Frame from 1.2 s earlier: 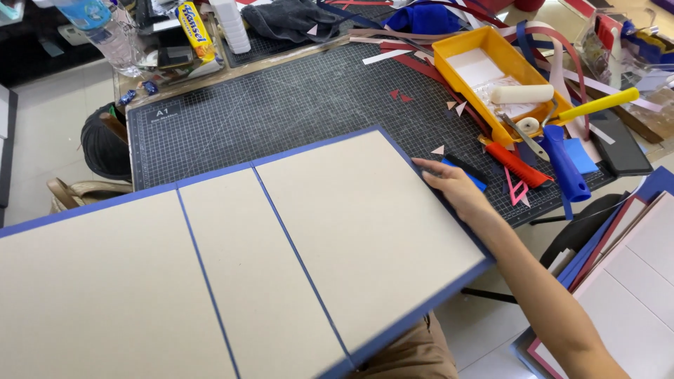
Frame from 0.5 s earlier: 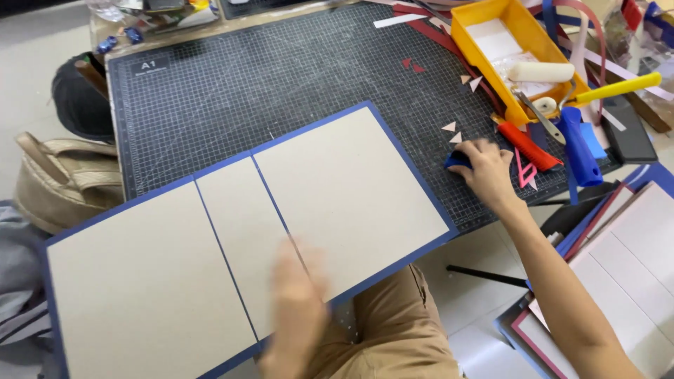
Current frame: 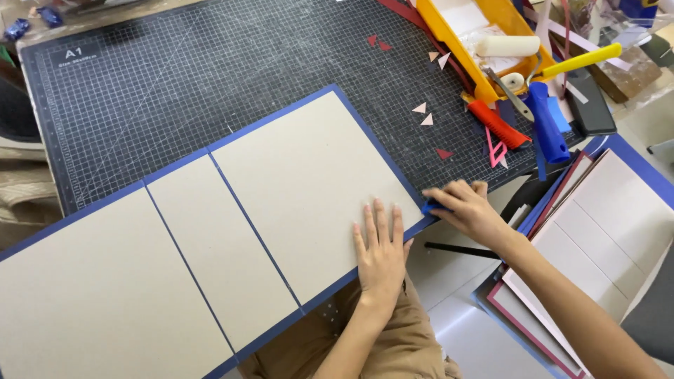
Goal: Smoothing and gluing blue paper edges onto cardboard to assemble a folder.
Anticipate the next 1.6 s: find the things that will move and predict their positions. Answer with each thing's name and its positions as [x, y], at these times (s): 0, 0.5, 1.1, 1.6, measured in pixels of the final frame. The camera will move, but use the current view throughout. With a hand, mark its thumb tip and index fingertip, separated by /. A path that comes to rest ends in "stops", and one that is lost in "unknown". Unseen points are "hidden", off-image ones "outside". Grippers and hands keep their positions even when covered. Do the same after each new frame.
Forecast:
small blue and black squeegee: [431, 206] [407, 182] [329, 79] [334, 98]
left hand: [412, 242]/[397, 210] [393, 236]/[398, 210] [391, 226]/[393, 203] [390, 229]/[395, 203]
right hand: [432, 214]/[426, 196] [410, 189]/[402, 172] [334, 90]/[326, 74] [341, 110]/[333, 92]

